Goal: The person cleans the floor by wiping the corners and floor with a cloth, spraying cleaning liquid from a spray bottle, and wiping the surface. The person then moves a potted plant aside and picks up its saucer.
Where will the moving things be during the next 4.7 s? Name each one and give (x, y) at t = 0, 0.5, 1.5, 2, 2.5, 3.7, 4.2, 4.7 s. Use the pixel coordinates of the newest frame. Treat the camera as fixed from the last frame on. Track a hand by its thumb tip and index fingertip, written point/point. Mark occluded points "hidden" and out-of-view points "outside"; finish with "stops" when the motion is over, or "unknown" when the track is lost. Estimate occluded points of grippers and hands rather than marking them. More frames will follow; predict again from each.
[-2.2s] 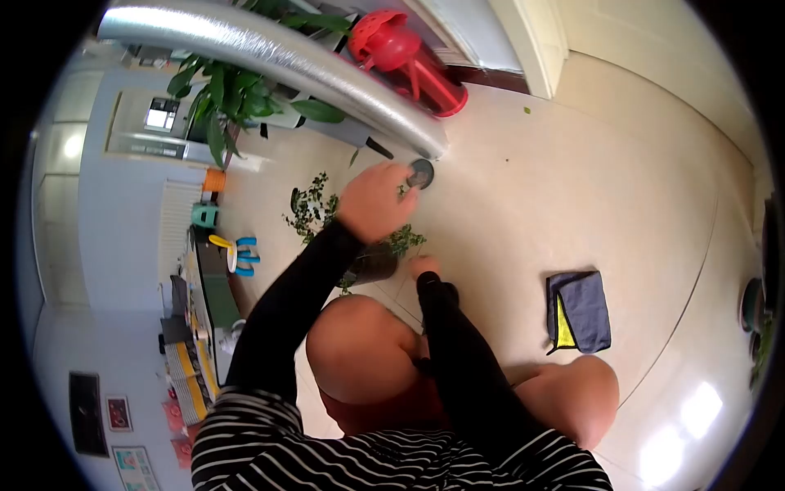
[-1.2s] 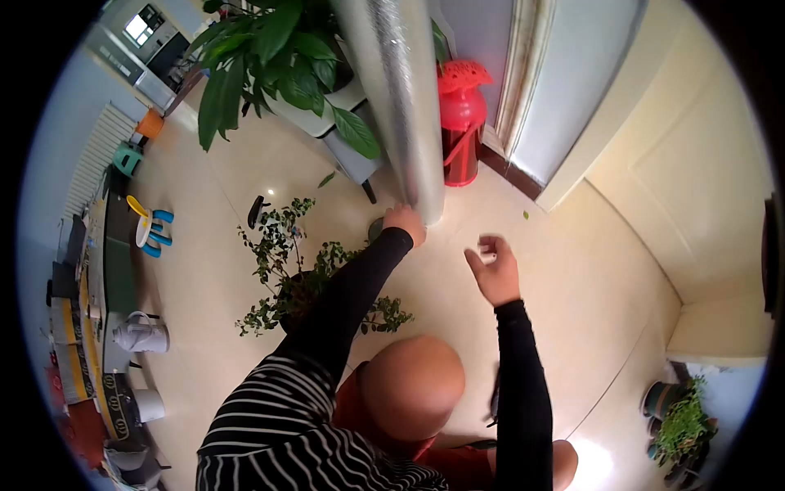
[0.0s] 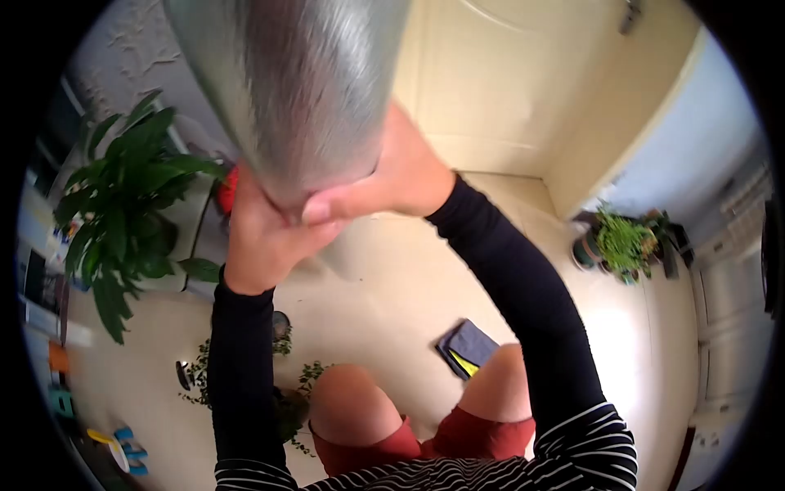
silver foil roll: (313, 141) (658, 227) (572, 345) (569, 338) (558, 368) stops
red thermos with perforated cover: (228, 191) (228, 191) (228, 191) (228, 191) (224, 226) (228, 232) (307, 239) (503, 260)
left hand: (339, 214)/(293, 122) (580, 227)/(554, 143) (395, 265)/(371, 247) (278, 249)/(253, 242) (250, 223)/(241, 222) (255, 240)/(253, 241) (302, 250)/(299, 251) (450, 247)/(452, 247)
right hand: (315, 215)/(309, 77) (656, 203)/(658, 168) (570, 378)/(587, 365) (573, 375)/(595, 362) (582, 305)/(592, 293) (448, 266)/(449, 250) (445, 252)/(451, 205) (533, 239)/(530, 199)

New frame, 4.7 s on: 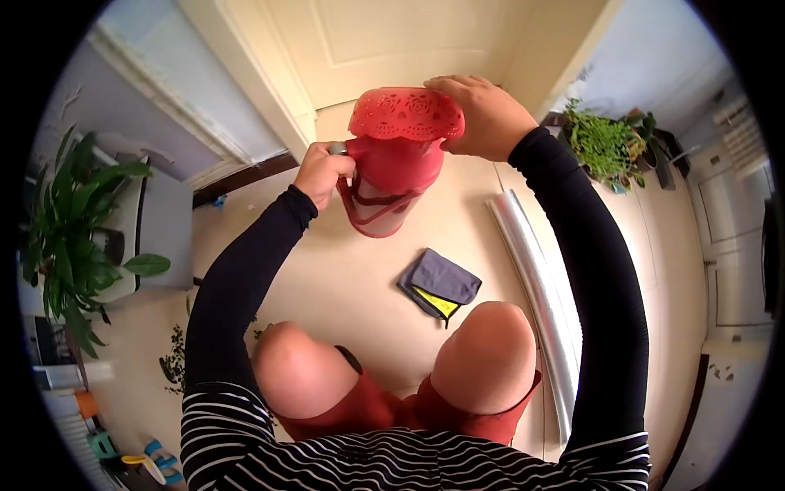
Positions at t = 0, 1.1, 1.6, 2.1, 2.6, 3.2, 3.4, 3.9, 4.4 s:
red thermos with perforated cover: (392, 166) (488, 148) (492, 142) (498, 142) (500, 150) stops
gray and yellow cloth: (439, 285) (439, 285) (439, 285) (439, 285) (444, 288) (453, 272) (405, 247) (224, 199) (226, 174)
left hand: (350, 169)/(352, 168) (482, 159)/(479, 160) (490, 153)/(485, 153) (472, 176)/(455, 154) (446, 268)/(432, 244) (438, 251)/(435, 252) (412, 209)/(411, 211) (206, 180)/(216, 172) (206, 173)/(215, 164)
right hand: (449, 134)/(432, 85) (537, 151)/(538, 109) (535, 141)/(536, 99) (539, 151)/(546, 111) (544, 158)/(563, 125) (484, 247)/(485, 241) (444, 234)/(437, 194) (220, 196)/(212, 176) (207, 159)/(215, 172)

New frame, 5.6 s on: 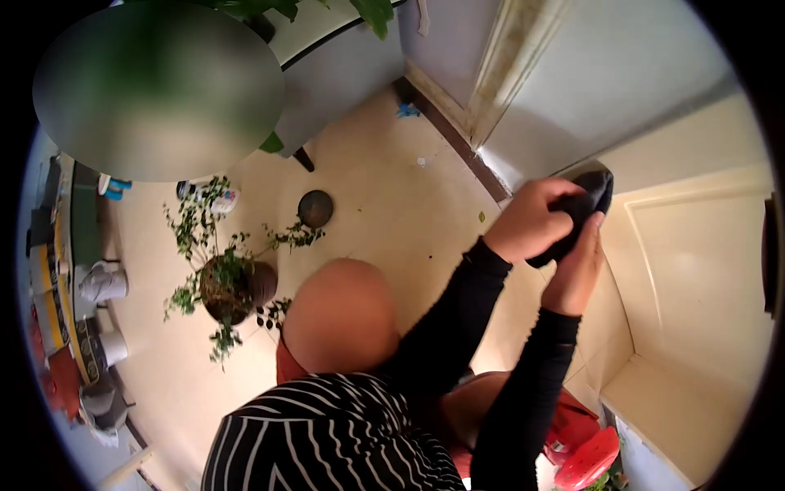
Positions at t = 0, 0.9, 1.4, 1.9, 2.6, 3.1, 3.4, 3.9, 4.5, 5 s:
gray and yellow cloth: (579, 211) (412, 96) (404, 154) (431, 156) (411, 157) (406, 132) (416, 104) (403, 127) (427, 134) (447, 163)
left hand: (566, 219)/(582, 201) (407, 109)/(406, 106) (372, 148)/(374, 150) (421, 154)/(433, 161) (418, 160)/(439, 152) (394, 123)/(403, 123) (400, 88)/(407, 89) (389, 131)/(395, 127) (445, 126)/(461, 150) (413, 122)/(408, 104)
right hand: (602, 214)/(573, 203) (466, 95)/(464, 134) (395, 166)/(399, 173) (437, 142)/(436, 147) (438, 169)/(441, 158) (458, 163)/(470, 151) (458, 169)/(468, 157) (445, 175)/(452, 165) (455, 168)/(465, 137) (467, 209)/(462, 186)

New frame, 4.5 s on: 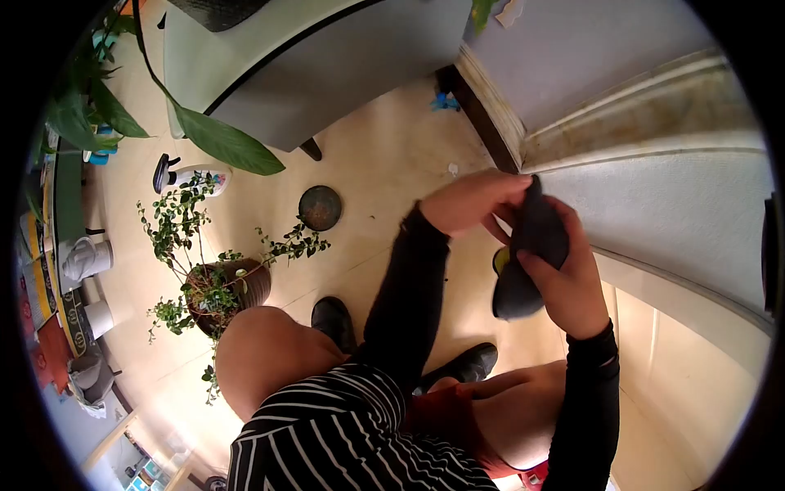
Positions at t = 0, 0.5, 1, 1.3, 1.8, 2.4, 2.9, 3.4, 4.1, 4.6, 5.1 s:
gray and yellow cloth: (530, 252) (518, 281) (514, 286) (514, 292) (504, 306) (470, 334) (486, 331) (533, 326) (529, 321) (554, 253) (529, 210)
small light blue toy: (442, 102) (456, 107) (459, 114) (459, 120) (461, 147) (459, 206) (432, 242) stops
small blue ball: (455, 104) (455, 104) (455, 104) (455, 104) (455, 104) (455, 104) (455, 104) (455, 104) (453, 242) (529, 278) (529, 278)
left hand: (522, 179)/(530, 211) (452, 119)/(449, 95) (448, 116)/(450, 102) (446, 117)/(442, 105) (444, 140)/(444, 125) (443, 183)/(450, 184) (459, 186)/(458, 183) (435, 171)/(431, 153) (451, 216)/(448, 212) (563, 218)/(554, 205) (520, 213)/(538, 184)
right hand: (525, 252)/(543, 202) (523, 303)/(523, 265) (524, 311)/(523, 272) (525, 321)/(525, 277) (515, 337)/(516, 290) (485, 361)/(485, 336) (502, 356)/(499, 318) (536, 331)/(540, 285) (536, 331)/(537, 282) (576, 255)/(596, 214) (574, 229)/(564, 198)

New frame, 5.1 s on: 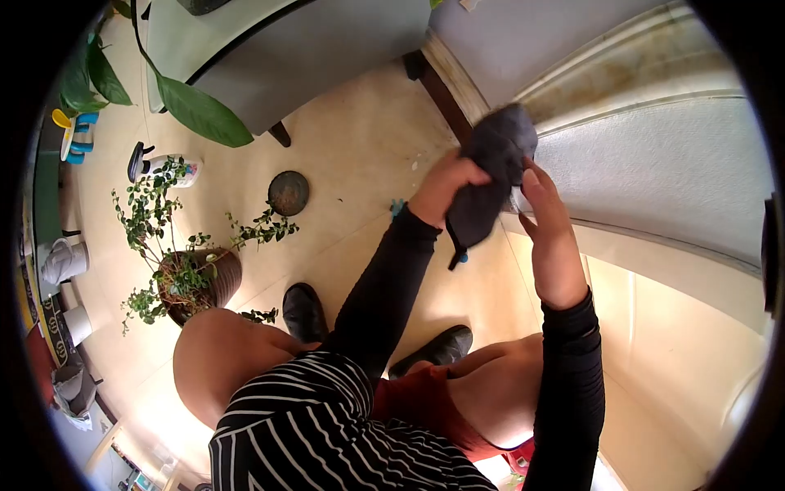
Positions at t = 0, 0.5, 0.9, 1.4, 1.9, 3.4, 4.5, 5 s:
gray and yellow cloth: (491, 172) (446, 74) (440, 68) (444, 79) (424, 102) (488, 142) (660, 76) (456, 104)
left hand: (481, 175)/(500, 149) (463, 97)/(438, 61) (446, 89)/(448, 71) (445, 100)/(439, 66) (435, 113)/(412, 82) (499, 164)/(484, 126) (644, 88)/(666, 50) (462, 116)/(452, 87)
right hand: (536, 182)/(525, 160) (551, 189)/(525, 182) (545, 207)/(527, 192) (565, 212)/(548, 187) (588, 229)/(573, 201) (557, 206)/(537, 186) (627, 246)/(620, 223) (628, 252)/(620, 230)

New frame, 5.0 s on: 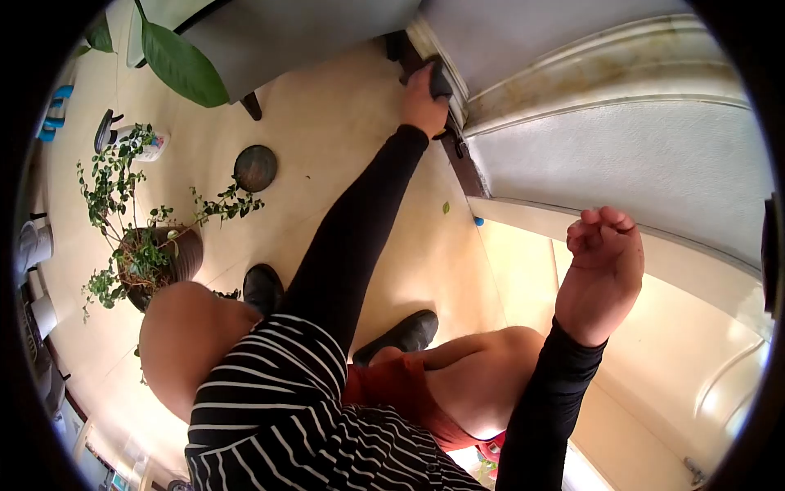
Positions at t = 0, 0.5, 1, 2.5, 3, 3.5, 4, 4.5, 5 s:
gray and yellow cloth: (437, 86) (450, 108) (436, 128) (440, 130) (422, 94) (417, 110) (460, 221) (408, 119) (453, 185)
left hand: (442, 98)/(435, 69) (448, 117)/(442, 90) (458, 149)/(440, 106) (441, 129)/(428, 102) (424, 94)/(414, 76) (425, 111)/(410, 85) (461, 214)/(465, 210) (433, 146)/(428, 127) (444, 210)/(456, 199)
right hand: (613, 235)/(605, 212) (613, 232)/(602, 209) (621, 235)/(611, 214) (635, 286)/(628, 265) (612, 245)/(603, 228) (617, 249)/(604, 230) (625, 269)/(614, 241) (657, 310)/(657, 289) (681, 316)/(680, 309)

